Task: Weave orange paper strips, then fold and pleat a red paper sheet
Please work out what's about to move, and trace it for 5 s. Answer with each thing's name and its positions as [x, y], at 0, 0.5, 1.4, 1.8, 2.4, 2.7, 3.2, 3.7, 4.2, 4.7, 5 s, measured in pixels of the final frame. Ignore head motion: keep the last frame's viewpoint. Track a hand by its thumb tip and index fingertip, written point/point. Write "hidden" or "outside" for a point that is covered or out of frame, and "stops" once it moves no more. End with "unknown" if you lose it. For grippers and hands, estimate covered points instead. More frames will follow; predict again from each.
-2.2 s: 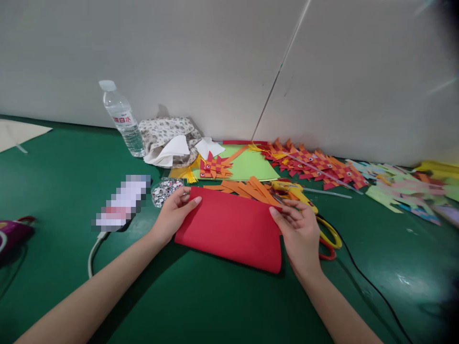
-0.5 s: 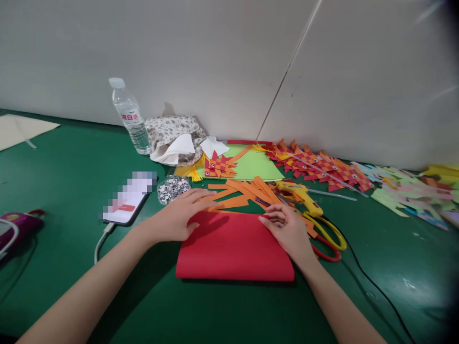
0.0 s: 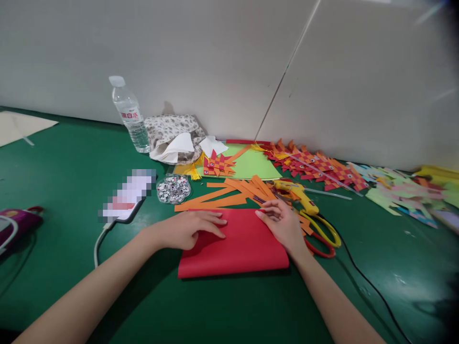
red paper sheet: [234, 243] [232, 246] [232, 244] [233, 246] [229, 249] [229, 249] [229, 247] [263, 187] [237, 219] [231, 225] [232, 231]
left hand: [191, 234]/[226, 240] [206, 285]/[232, 243] [203, 283]/[231, 232] [203, 286]/[230, 231] [197, 291]/[231, 233] [187, 295]/[224, 232] [190, 298]/[224, 232] [201, 185]/[203, 193] [226, 218]/[228, 210] [240, 246]/[241, 218] [234, 261]/[242, 223]
right hand: [256, 210]/[265, 209] [257, 212]/[264, 211] [206, 268]/[213, 273] [205, 277]/[215, 282] [268, 277]/[291, 296] [274, 274]/[301, 293] [241, 288]/[229, 279] [286, 199]/[287, 198] [263, 213]/[274, 237] [236, 244]/[231, 240] [260, 220]/[269, 205]

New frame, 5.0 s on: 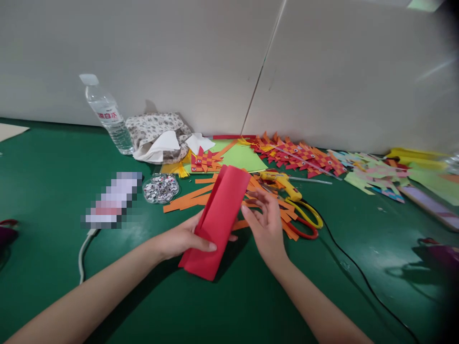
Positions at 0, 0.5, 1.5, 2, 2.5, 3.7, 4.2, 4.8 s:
red paper sheet: [218, 222] [229, 232] [228, 239] [227, 241] [229, 242] [233, 234] [235, 230] [235, 230]
left hand: [220, 249]/[228, 213] [231, 249]/[234, 241] [221, 216]/[220, 228] [218, 215]/[219, 230] [224, 218]/[221, 229] [225, 223]/[219, 230] [226, 224]/[222, 228] [226, 225]/[224, 227]
right hand: [245, 208]/[252, 194] [233, 218]/[240, 209] [240, 214]/[244, 199] [236, 213]/[243, 199] [238, 212]/[246, 200] [235, 218]/[236, 202] stops

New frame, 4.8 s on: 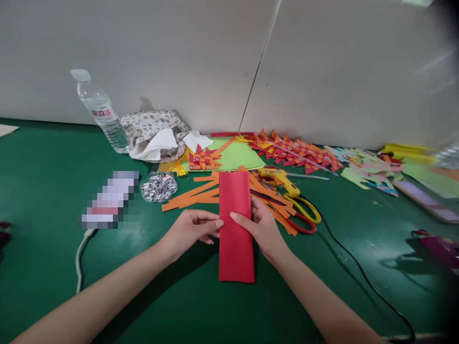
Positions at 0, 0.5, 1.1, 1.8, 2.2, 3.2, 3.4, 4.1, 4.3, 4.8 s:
red paper sheet: [235, 227] [236, 227] [237, 241] [237, 243] [236, 244] [227, 225] [223, 214] [225, 214] [225, 212] [226, 209]
left hand: [226, 223]/[224, 224] [224, 223]/[223, 224] [226, 231]/[226, 233] [228, 232]/[227, 235] [228, 232]/[228, 235] [218, 216]/[215, 221] [213, 208]/[210, 212] stops
right hand: [232, 213]/[238, 200] [232, 213]/[239, 200] [232, 216]/[238, 202] [233, 213]/[239, 202] [233, 214]/[239, 201] [236, 205]/[237, 199] [230, 217]/[229, 207] [224, 237]/[224, 210] [224, 236]/[225, 209] [232, 210]/[232, 218]

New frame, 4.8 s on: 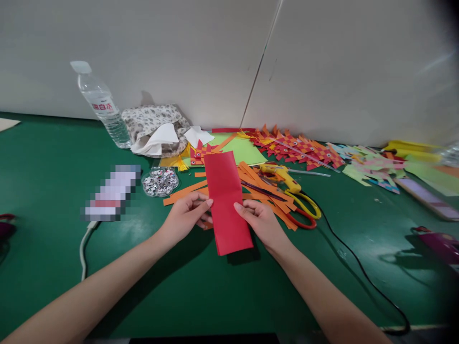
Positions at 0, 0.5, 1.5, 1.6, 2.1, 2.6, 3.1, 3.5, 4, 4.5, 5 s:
red paper sheet: [227, 204] [224, 197] [239, 253] [236, 255] [239, 270] [229, 274] [229, 247] [231, 211] [231, 195] [222, 191] [215, 184]
left hand: [215, 200]/[211, 204] [214, 197]/[208, 201] [228, 216]/[223, 226] [226, 213]/[222, 227] [227, 224]/[220, 242] [223, 214]/[218, 231] [229, 227]/[225, 240] [226, 215]/[225, 224] [230, 226]/[215, 251] [228, 226]/[216, 243] [224, 214]/[219, 226]
right hand: [233, 203]/[233, 212] [233, 204]/[234, 217] [240, 202]/[232, 205] [236, 205]/[230, 208] [247, 202]/[248, 223] [240, 201]/[233, 212] [262, 191]/[254, 205] [237, 204]/[240, 223] [244, 196]/[238, 212] [236, 202]/[237, 216] [228, 209]/[225, 208]

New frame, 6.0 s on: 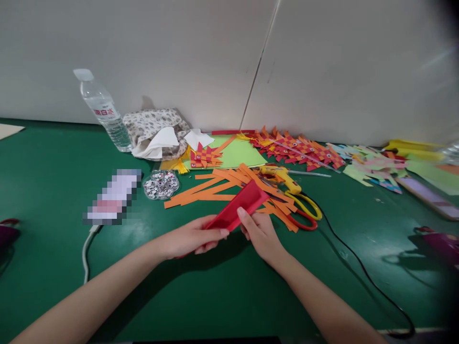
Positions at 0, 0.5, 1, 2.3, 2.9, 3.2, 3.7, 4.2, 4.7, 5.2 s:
red paper sheet: [233, 213] [234, 216] [224, 226] [217, 211] [222, 214] [221, 215] [221, 215] [223, 217] [223, 220] [224, 207]
left hand: [230, 231]/[224, 235] [232, 238]/[225, 242] [228, 244]/[221, 241] [205, 212]/[205, 209] [213, 212]/[206, 215] [213, 213]/[207, 218] [216, 218]/[211, 211] [219, 223]/[217, 212] [217, 218]/[217, 219] [209, 208]/[209, 205]
right hand: [238, 209]/[245, 236] [251, 199]/[252, 234] [260, 197]/[256, 230] [230, 220]/[221, 219] [232, 212]/[230, 213] [230, 213]/[231, 219] [230, 215]/[229, 220] [228, 217]/[226, 212] [228, 218]/[225, 219] [242, 205]/[240, 209]

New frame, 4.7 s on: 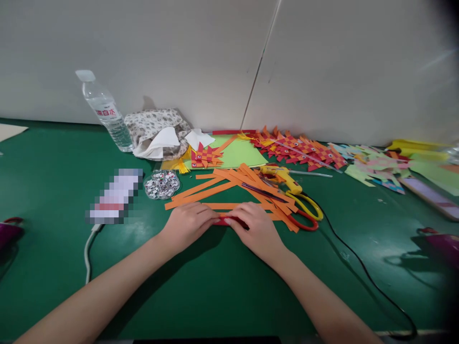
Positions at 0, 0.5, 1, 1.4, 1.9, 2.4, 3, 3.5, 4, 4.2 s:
red paper sheet: [223, 220] [224, 207] [225, 205] [224, 206] [222, 214] [223, 215] [223, 209] stops
left hand: [217, 218]/[217, 219] [210, 208]/[209, 204] [207, 203]/[206, 202] [207, 203]/[206, 203] [214, 212]/[214, 211] [213, 213]/[213, 214] [209, 207]/[210, 209] [205, 202]/[207, 204] stops
right hand: [229, 218]/[225, 219] [242, 205]/[241, 209] [245, 203]/[242, 204] [243, 204]/[241, 206] [233, 211]/[231, 214] [232, 212]/[229, 215] [234, 207]/[237, 207] [242, 201]/[242, 201] stops

